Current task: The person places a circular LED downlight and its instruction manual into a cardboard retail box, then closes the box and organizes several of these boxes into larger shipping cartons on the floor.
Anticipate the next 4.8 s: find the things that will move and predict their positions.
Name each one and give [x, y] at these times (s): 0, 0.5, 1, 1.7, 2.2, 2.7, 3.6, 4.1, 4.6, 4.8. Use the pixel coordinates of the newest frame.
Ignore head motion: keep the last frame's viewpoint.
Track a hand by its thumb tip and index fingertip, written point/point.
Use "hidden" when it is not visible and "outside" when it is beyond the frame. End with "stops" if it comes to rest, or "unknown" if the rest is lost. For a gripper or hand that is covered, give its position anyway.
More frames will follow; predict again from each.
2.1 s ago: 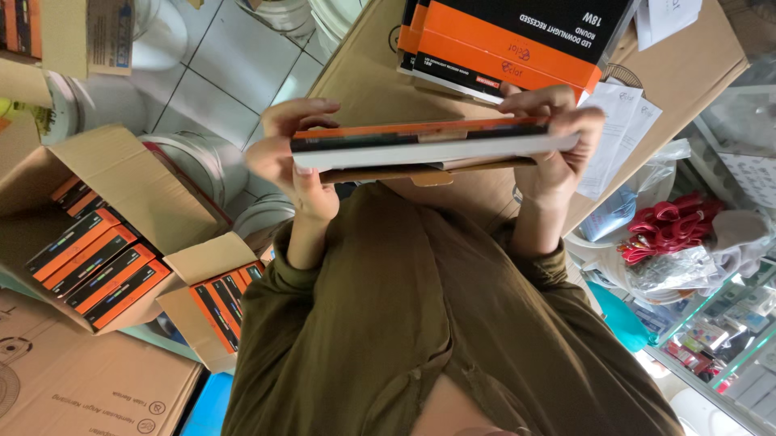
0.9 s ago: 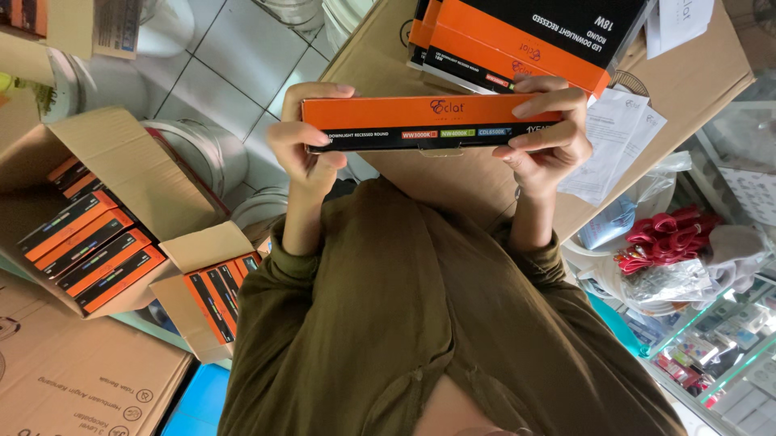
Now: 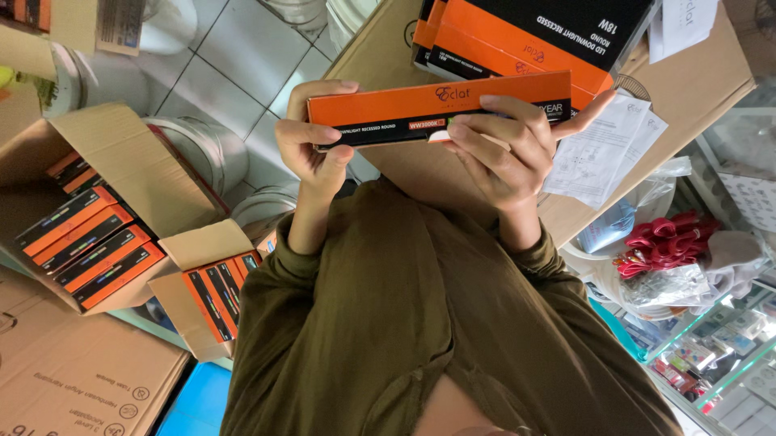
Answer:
orange and black downlight retail box: [439, 111] [439, 110] [439, 109] [438, 107] [434, 123] [447, 145] [442, 144] [434, 124] [372, 165] [281, 212]
left hand: [350, 153]/[328, 125] [351, 153]/[327, 124] [352, 154]/[326, 124] [354, 151]/[326, 123] [373, 161]/[332, 144] [380, 189]/[339, 124] [382, 174]/[355, 123] [373, 170]/[346, 120] [307, 231]/[273, 197] [254, 255]/[216, 229]
right hand: [442, 143]/[458, 132] [439, 149]/[448, 152] [446, 154]/[448, 153] [439, 146]/[467, 125] [443, 147]/[492, 85] [513, 169]/[591, 67] [475, 164]/[502, 107] [451, 151]/[460, 134] [417, 178]/[414, 123] [341, 219]/[306, 150]

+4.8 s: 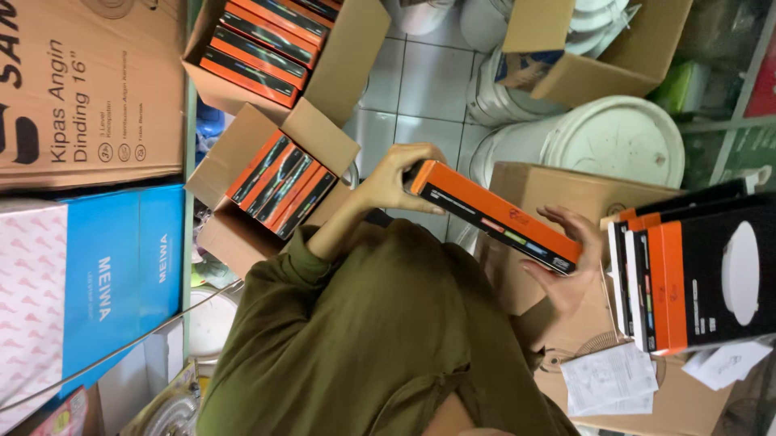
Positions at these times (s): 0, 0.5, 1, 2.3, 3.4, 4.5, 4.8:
orange and black downlight retail box: [497, 218] [419, 48] outside outside outside outside outside
left hand: [440, 214]/[442, 172] [337, 28]/outside outside outside outside [357, 31]/[365, 19] [443, 71]/[455, 65]
right hand: [515, 263]/[571, 215] [451, 57]/[457, 6] outside outside outside outside [496, 79]/[501, 61]

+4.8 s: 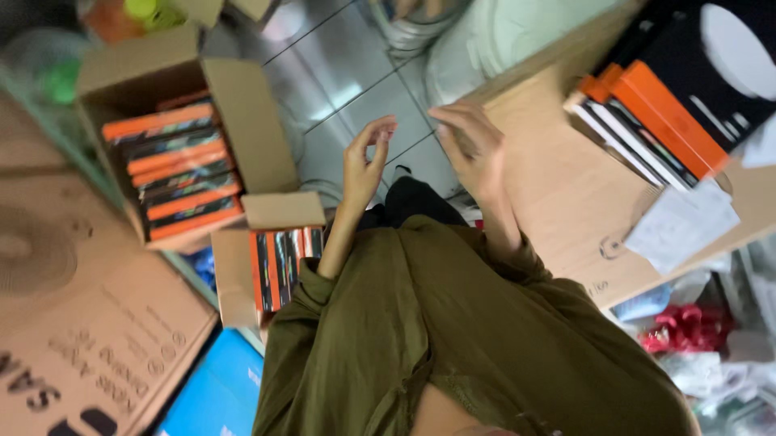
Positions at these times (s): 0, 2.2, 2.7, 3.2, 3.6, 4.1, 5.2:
round white LED downlight: hidden outside outside [592, 46] [592, 86] [608, 93] outside
round white LED downlight: hidden hidden hidden hidden hidden [610, 88] outside
left hand: [385, 134]/[391, 120] outside outside [656, 17]/outside [612, 60]/[582, 17] [571, 61]/[571, 69] outside
right hand: [443, 125]/[438, 111] outside outside [681, 62]/[648, 48] [660, 132]/[672, 107] [664, 140]/[676, 123] outside

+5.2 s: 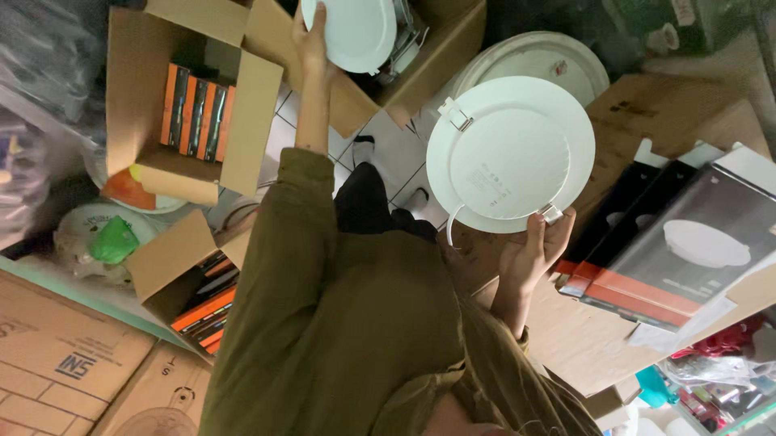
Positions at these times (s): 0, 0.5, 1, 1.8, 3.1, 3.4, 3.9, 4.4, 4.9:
round white LED downlight: [510, 154] [479, 135] [483, 138] [515, 335] [487, 319] [491, 321] [517, 322] [530, 327] [507, 394]
round white LED downlight: [352, 24] [362, 9] [362, 3] hidden hidden hidden hidden hidden hidden
left hand: outside outside outside [475, 349]/[505, 298] [490, 324]/[509, 270] [489, 335]/[509, 298] [504, 346]/[526, 311] [514, 349]/[536, 331] [468, 424]/[486, 412]
right hand: [539, 212]/[549, 203] [514, 191]/[523, 183] [517, 194]/[526, 187] [541, 340]/[543, 344] [519, 317]/[516, 289] [520, 324]/[523, 301] [550, 331]/[560, 306] [566, 342]/[578, 320] [575, 390]/[539, 327]

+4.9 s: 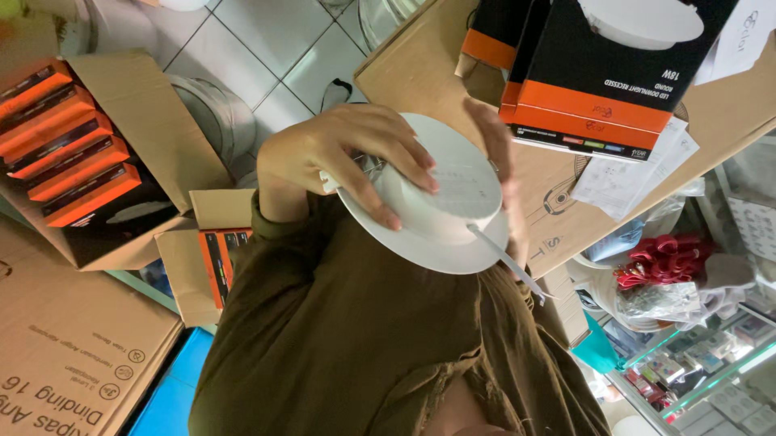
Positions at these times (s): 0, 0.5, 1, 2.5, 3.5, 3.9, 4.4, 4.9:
orange and black downlight retail box: [618, 55] [618, 55] [618, 55] [723, 135] [587, 119] [548, 103] [412, 121] [396, 155]
round white LED downlight: [424, 194] [410, 165] [428, 108] [449, 158] hidden hidden [559, 63] [559, 63]
left hand: [346, 194]/[390, 218] [365, 170]/[387, 140] [370, 100]/[367, 98] [403, 150]/[402, 159] [480, 32]/[457, 8] [442, 50]/[427, 17] [263, 129]/[290, 118] [269, 174]/[252, 140]
right hand: [527, 194]/[482, 122] [498, 171]/[472, 130] [605, 135]/[649, 118] [699, 181]/[737, 184] [599, 161]/[662, 171] [612, 163]/[615, 145] [560, 150]/[543, 135] [455, 160]/[471, 137]

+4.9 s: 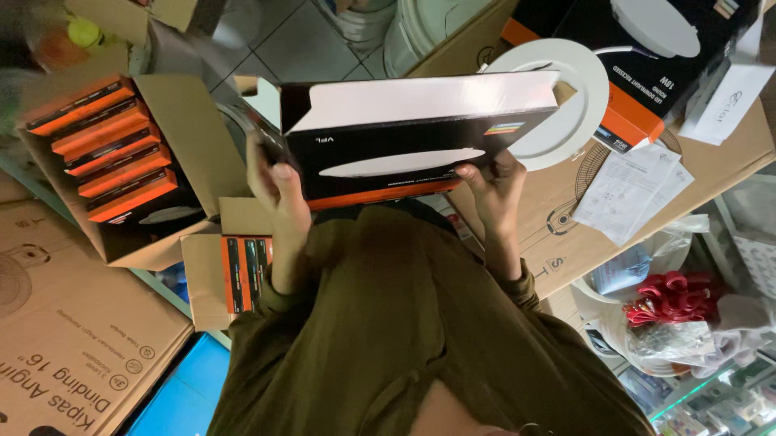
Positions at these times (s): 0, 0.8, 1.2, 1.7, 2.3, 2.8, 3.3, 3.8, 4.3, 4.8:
orange and black downlight retail box: [406, 145] [410, 151] [389, 186] [383, 200] [386, 196] [379, 202] [377, 207] [372, 221] [365, 230] [362, 228]
left hand: [291, 163]/[277, 136] [297, 207]/[275, 150] [328, 251]/[261, 233] [341, 263]/[296, 238] [331, 244]/[294, 221] [343, 271]/[313, 286] [316, 311]/[299, 322] [352, 322]/[293, 334] [354, 335]/[344, 322] [316, 343]/[322, 317]
right hand: [456, 168]/[470, 149] [471, 167]/[517, 104] [439, 187]/[504, 136] [438, 197]/[449, 188] [449, 205]/[463, 210] [449, 200]/[468, 193] [462, 190]/[524, 157] [519, 154]/[471, 141] [457, 171]/[456, 168] [459, 188]/[463, 170]

